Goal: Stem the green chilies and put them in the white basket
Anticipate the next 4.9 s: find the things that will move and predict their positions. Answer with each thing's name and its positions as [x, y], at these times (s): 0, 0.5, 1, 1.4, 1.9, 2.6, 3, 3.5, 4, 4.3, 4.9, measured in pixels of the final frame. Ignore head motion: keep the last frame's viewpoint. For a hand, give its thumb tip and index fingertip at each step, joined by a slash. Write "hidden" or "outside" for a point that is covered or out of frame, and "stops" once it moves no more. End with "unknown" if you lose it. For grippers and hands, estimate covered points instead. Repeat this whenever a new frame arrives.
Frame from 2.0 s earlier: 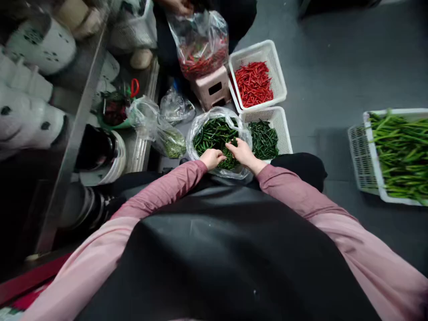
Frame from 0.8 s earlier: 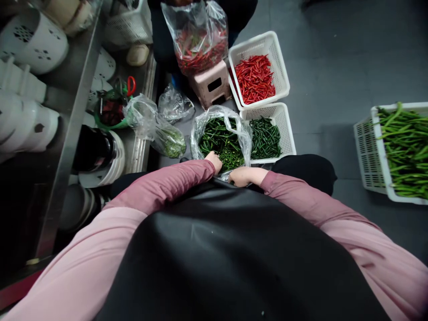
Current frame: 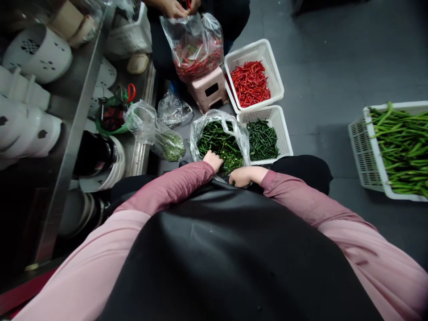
bunch of green chilies: hidden hidden hidden [226, 143] [228, 147] [229, 141] [239, 134] [233, 155] [231, 153] [232, 145] [241, 142]
left hand: [219, 168]/[220, 165] [227, 155]/[225, 147] [215, 144]/[216, 146] [220, 131]/[220, 136] [226, 139]/[218, 146] [225, 131]/[229, 141] [231, 145]/[231, 154] [213, 124]/[216, 133] [225, 141]/[219, 147] [218, 133]/[218, 147] [220, 156]/[219, 157]
right hand: [238, 187]/[230, 189] [238, 182]/[231, 181] [228, 155]/[227, 155] [221, 150]/[222, 149] [223, 154]/[225, 151] [220, 145]/[223, 143] [230, 134]/[233, 133] [223, 148]/[222, 149] [222, 153]/[225, 149] [226, 150]/[226, 144] [232, 144]/[233, 142]

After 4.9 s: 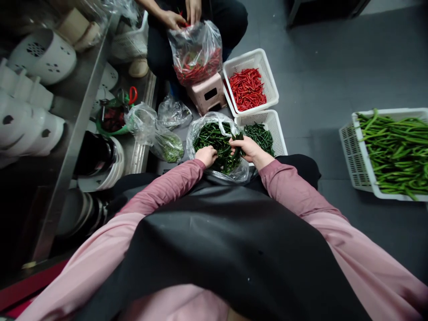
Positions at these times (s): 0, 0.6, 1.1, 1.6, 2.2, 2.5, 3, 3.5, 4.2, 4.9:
bunch of green chilies: [237, 143] [228, 147] [229, 150] [227, 154] [226, 153] [226, 154] [228, 146] [238, 141] [229, 148] [231, 140]
left hand: [218, 157]/[217, 158] [220, 150]/[218, 153] [223, 151]/[218, 154] [220, 135]/[214, 140] [225, 144]/[220, 149] [221, 141]/[216, 149] [216, 136]/[214, 145] [223, 158]/[222, 156] [222, 136]/[220, 142] [221, 134]/[220, 139]
right hand: [229, 145]/[230, 143] [226, 150]/[223, 145] [225, 157]/[221, 152] [218, 149]/[218, 148] [220, 161]/[221, 159] [222, 162]/[221, 159] [223, 153]/[222, 148] [232, 139]/[235, 138] [223, 153]/[221, 146] [230, 145]/[232, 137]

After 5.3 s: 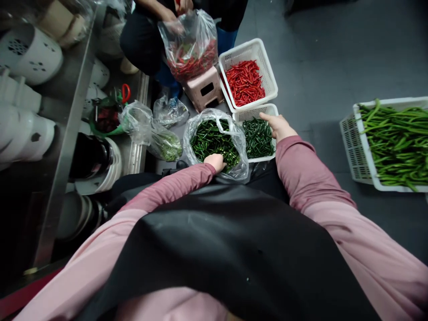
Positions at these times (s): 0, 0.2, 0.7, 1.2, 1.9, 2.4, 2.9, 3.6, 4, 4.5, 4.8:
bunch of green chilies: hidden hidden [222, 151] [226, 149] [236, 140] [236, 140] [231, 141] [239, 137] [231, 141] [237, 134] [237, 133]
left hand: [225, 164]/[221, 163] [227, 162]/[223, 161] [223, 154]/[220, 157] [218, 140]/[218, 149] [222, 159]/[220, 158] [225, 162]/[224, 161] [222, 140]/[222, 143] [225, 157]/[224, 153] [224, 138]/[220, 144] [230, 138]/[228, 140] [228, 148]/[226, 150]

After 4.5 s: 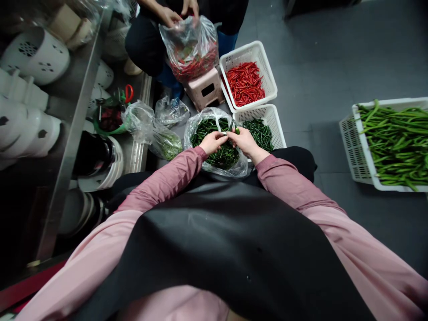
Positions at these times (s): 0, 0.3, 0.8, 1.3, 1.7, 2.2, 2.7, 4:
bunch of green chilies: [236, 132] [236, 131] [237, 133] [230, 140] [235, 138] [232, 142] [230, 144] [226, 140]
left hand: [229, 136]/[228, 139] [228, 146]/[226, 148] [220, 158]/[218, 157] [221, 149]/[221, 150] [224, 139]/[224, 143] [215, 154]/[213, 157] [220, 149]/[217, 150] [221, 151]/[213, 153]
right hand: [224, 133]/[232, 136] [229, 130]/[234, 132] [229, 137]/[232, 136] [220, 146]/[226, 145] [224, 138]/[229, 140] [223, 145]/[226, 143] [222, 152]/[226, 150] [221, 144]/[223, 142]

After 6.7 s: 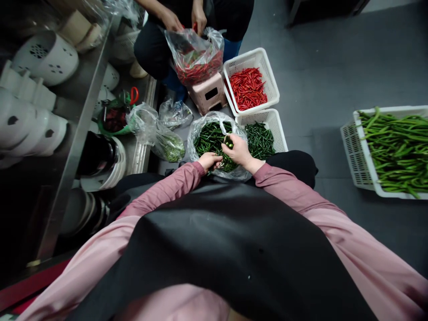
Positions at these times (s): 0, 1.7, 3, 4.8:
bunch of green chilies: [228, 143] [227, 148] [230, 162] [241, 135]
left hand: [225, 155]/[221, 159] [216, 135]/[226, 139] [225, 170]/[222, 169] [221, 150]/[220, 156]
right hand: [225, 143]/[228, 142] [218, 154]/[220, 151] [235, 172]/[236, 168] [236, 135]/[237, 133]

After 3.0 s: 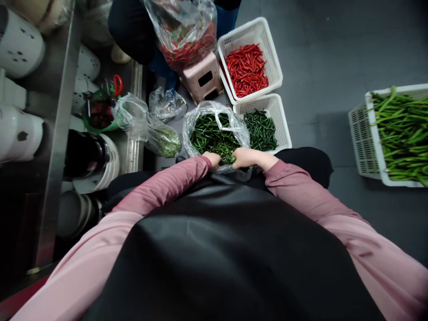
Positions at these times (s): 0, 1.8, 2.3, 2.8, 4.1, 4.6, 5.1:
bunch of green chilies: [229, 158] [239, 128] hidden hidden hidden hidden hidden
handful of green chilies with stems: hidden hidden hidden hidden [223, 140] [212, 138] [218, 146]
left hand: [223, 166]/[221, 164] [218, 145]/[218, 151] [207, 172]/[204, 177] [204, 165]/[208, 164] [228, 146]/[225, 147] [214, 124]/[213, 132] [222, 130]/[220, 137]
right hand: [234, 168]/[235, 164] [234, 128]/[235, 125] [236, 115]/[232, 110] [220, 180]/[218, 182] [227, 174]/[227, 177] [213, 146]/[212, 145] [217, 151]/[216, 148]

